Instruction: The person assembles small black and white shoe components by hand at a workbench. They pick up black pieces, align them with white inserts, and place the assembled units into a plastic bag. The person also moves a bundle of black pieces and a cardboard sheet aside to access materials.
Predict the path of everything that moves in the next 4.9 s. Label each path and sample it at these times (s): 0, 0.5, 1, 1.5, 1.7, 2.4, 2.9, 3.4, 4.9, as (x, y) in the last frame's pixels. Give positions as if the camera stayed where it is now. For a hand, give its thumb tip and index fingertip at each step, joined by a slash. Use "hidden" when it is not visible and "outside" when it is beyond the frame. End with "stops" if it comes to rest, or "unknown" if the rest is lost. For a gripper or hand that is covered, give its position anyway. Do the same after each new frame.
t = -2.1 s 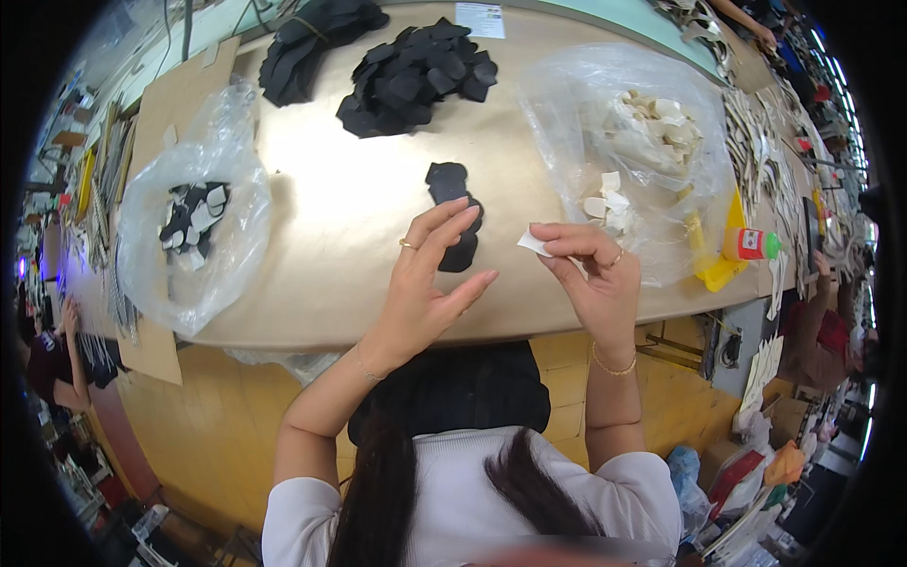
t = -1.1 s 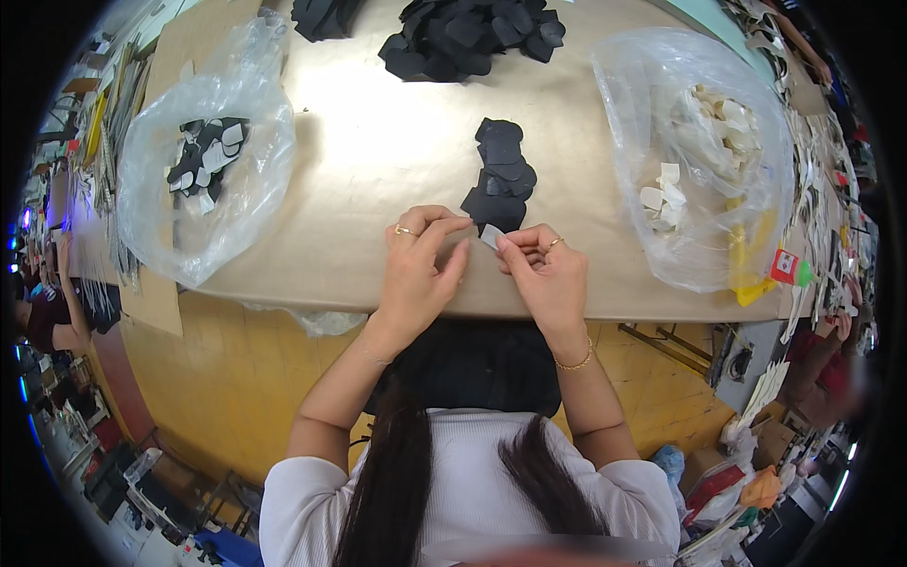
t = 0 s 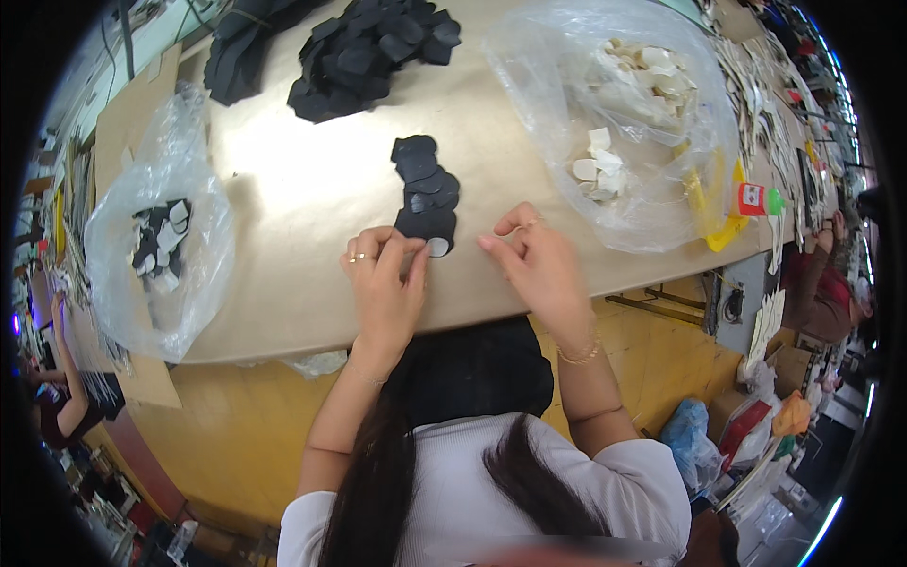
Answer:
small white insert: (437, 247) (430, 264) (195, 273) (178, 281) (178, 281) (178, 281) (178, 281) (178, 281) hidden
small black shoe piece: (441, 244) (431, 268) (196, 272) (179, 282) (179, 282) (179, 282) (179, 282) (179, 282) hidden
small white insert: hidden hidden (605, 153) (467, 239) (470, 250) (447, 279) (439, 277) (442, 276) (179, 281)
small black shoe piece: hidden hidden (441, 244) (441, 244) (443, 245) (436, 279) (435, 275) (442, 279) (181, 282)
left hand: (425, 250)/(416, 244) (419, 280)/(418, 282) (186, 282)/(176, 276) (197, 250)/(172, 235) (403, 258)/(442, 231) (438, 319)/(422, 293) (441, 323)/(436, 289) (439, 298)/(434, 277) (444, 268)/(434, 243)
right hand: (487, 240)/(504, 238) (601, 131)/(612, 135) (623, 133)/(616, 140) (474, 234)/(475, 217) (480, 246)/(480, 238) (453, 271)/(458, 266) (448, 271)/(452, 263) (473, 249)/(485, 245) (544, 220)/(535, 215)

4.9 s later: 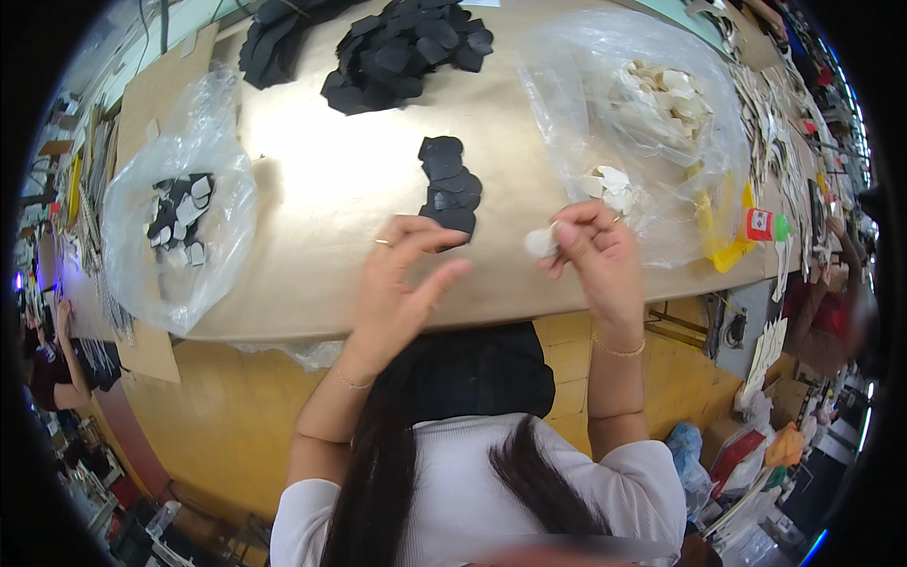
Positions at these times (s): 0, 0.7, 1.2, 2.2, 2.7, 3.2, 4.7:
small white insert: (540, 242) (428, 236) (402, 231) (401, 226) (398, 223) (449, 247) (476, 265)
small black shoe piece: hidden (430, 229) (430, 229) (422, 226) (415, 222) (462, 250) (476, 266)
left hand: (461, 265)/(453, 240) (411, 289)/(402, 285) (420, 288)/(412, 284) (418, 278)/(412, 273) (437, 286)/(432, 277) (446, 281)/(439, 276) (451, 302)/(451, 294)
right hand: (560, 226)/(552, 222) (451, 225)/(459, 234) (436, 218)/(445, 230) (453, 231)/(453, 214) (447, 232)/(439, 223) (487, 254)/(483, 244) (463, 230)/(470, 230)

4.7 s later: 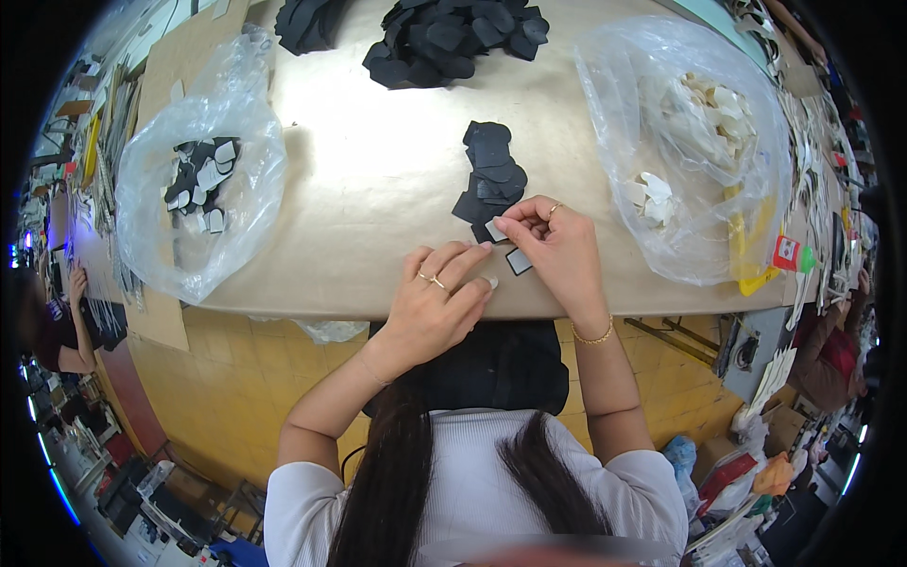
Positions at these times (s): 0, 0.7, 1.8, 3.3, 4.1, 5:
small white insert: (497, 228) (499, 224) (510, 238) (522, 263) stops
small black shoe piece: (488, 231) (496, 225) (510, 239) (522, 262) stops
small white insert: (490, 282) hidden (457, 249) (509, 236) (507, 230) (507, 224)
left hand: (480, 294)/(481, 286) (488, 282)/(480, 277) (448, 259)/(448, 246) (484, 288)/(505, 259) (492, 281)/(506, 247) (480, 268)/(495, 236)
right hand: (501, 221)/(508, 222) (522, 211)/(543, 204) (517, 233)/(523, 225) (513, 237)/(521, 226) (511, 232)/(520, 225) (507, 236)/(521, 206)

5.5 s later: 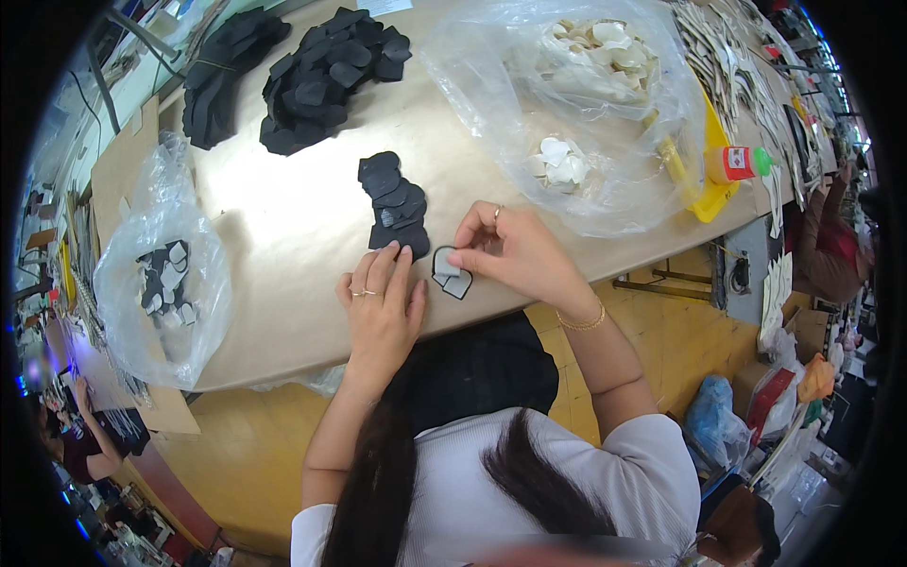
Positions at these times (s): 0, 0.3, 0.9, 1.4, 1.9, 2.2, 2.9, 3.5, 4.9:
small white insert: hidden hidden (593, 137) (574, 136) (554, 151) (512, 151) (458, 234) (403, 274) (409, 283)
left hand: (416, 286)/(406, 249) (413, 287)/(405, 250) (470, 230)/(469, 179) (558, 144)/(558, 127) (563, 151)/(548, 147) (498, 141)/(500, 139) (444, 238)/(455, 239) (382, 268)/(397, 269) (389, 289)/(394, 284)
right hand: (450, 259)/(461, 248) (565, 173)/(567, 163) (578, 144)/(580, 138) (591, 141)/(596, 140) (575, 144)/(584, 139) (574, 143)/(584, 113) (476, 255)/(469, 244) (457, 279)/(458, 278) (476, 268)/(475, 264)

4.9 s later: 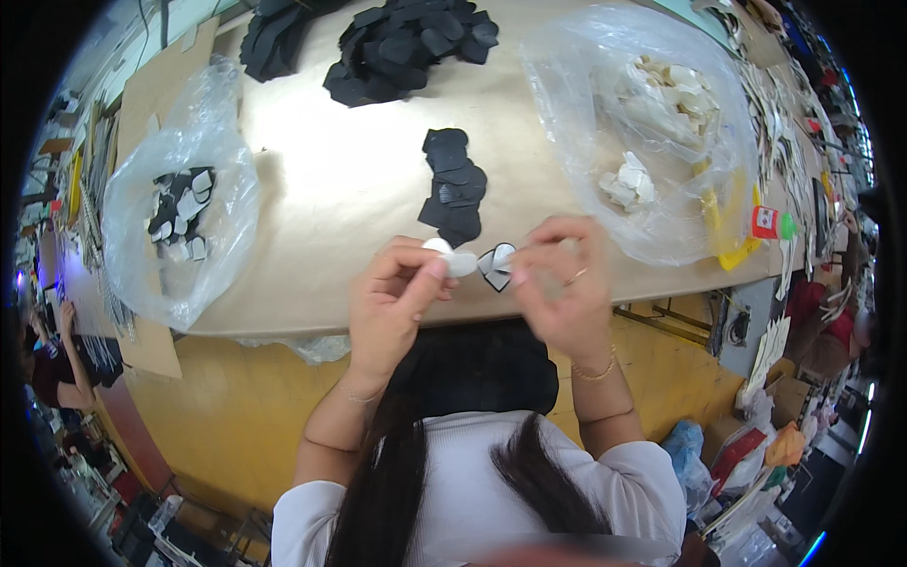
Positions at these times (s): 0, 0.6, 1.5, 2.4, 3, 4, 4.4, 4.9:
small white insert: (459, 264) (479, 277) (468, 232) (467, 228) (457, 228) hidden hidden hidden
small white insert: (437, 248) (466, 295) (456, 277) (468, 270) (445, 263) (476, 235) (465, 235) (464, 235)
left hand: (437, 265)/(444, 261) (450, 266)/(456, 285) (443, 290)/(444, 273) (454, 283)/(453, 271) (444, 274)/(436, 263) (446, 281)/(449, 258) (451, 284)/(454, 256) (455, 283)/(460, 241)
right hand: (528, 263)/(530, 258) (577, 243)/(585, 211) (475, 222)/(480, 229) (496, 214)/(516, 205) (464, 243)/(466, 219) (478, 227)/(486, 225) (464, 226)/(472, 219) (464, 225)/(473, 222)

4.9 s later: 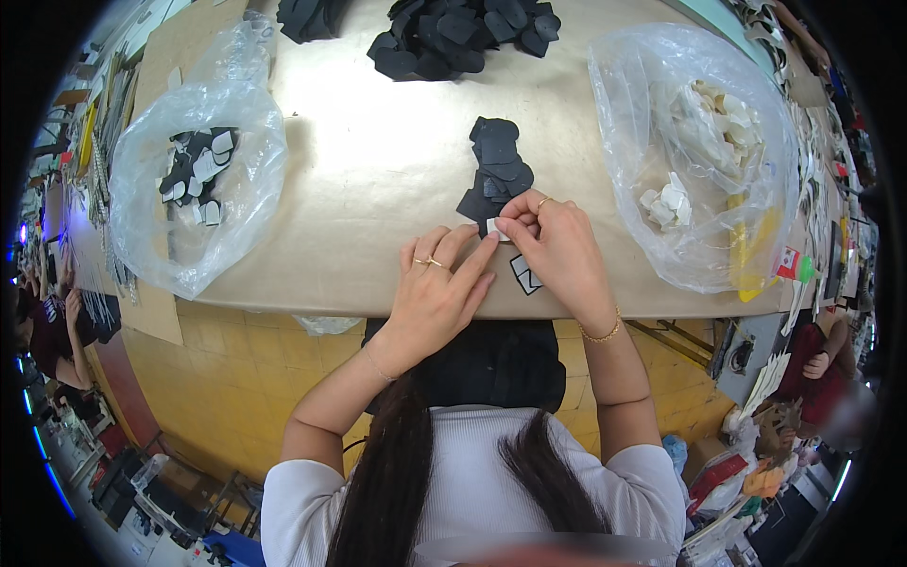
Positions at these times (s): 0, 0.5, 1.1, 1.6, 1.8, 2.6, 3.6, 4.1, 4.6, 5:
small white insert: (497, 230) (501, 227) (498, 233) (504, 264) (502, 262) (498, 274) (519, 279) stops
small black shoe piece: (488, 227) (498, 224) (494, 236) (506, 256) (504, 253) (498, 267) (519, 281) stops
small white insert: hidden hidden hidden hidden hidden (503, 304) (505, 223) (499, 217) stops
left hand: (482, 278)/(495, 237) (484, 269)/(492, 233) (493, 242)/(488, 223) (480, 257)/(488, 249) (475, 261)/(482, 247) (482, 266)/(492, 256) (473, 245)/(473, 222) (474, 250)/(481, 224) (484, 249)/(493, 223) (488, 228)/(478, 208)
right hand: (500, 220)/(509, 218) (529, 222)/(551, 211) (507, 242)/(520, 226) (507, 271)/(529, 237) (499, 285)/(518, 237) (515, 300)/(522, 301) (515, 216)/(522, 202) (510, 210)/(520, 204) (528, 211)/(541, 204) (505, 224)/(524, 212)

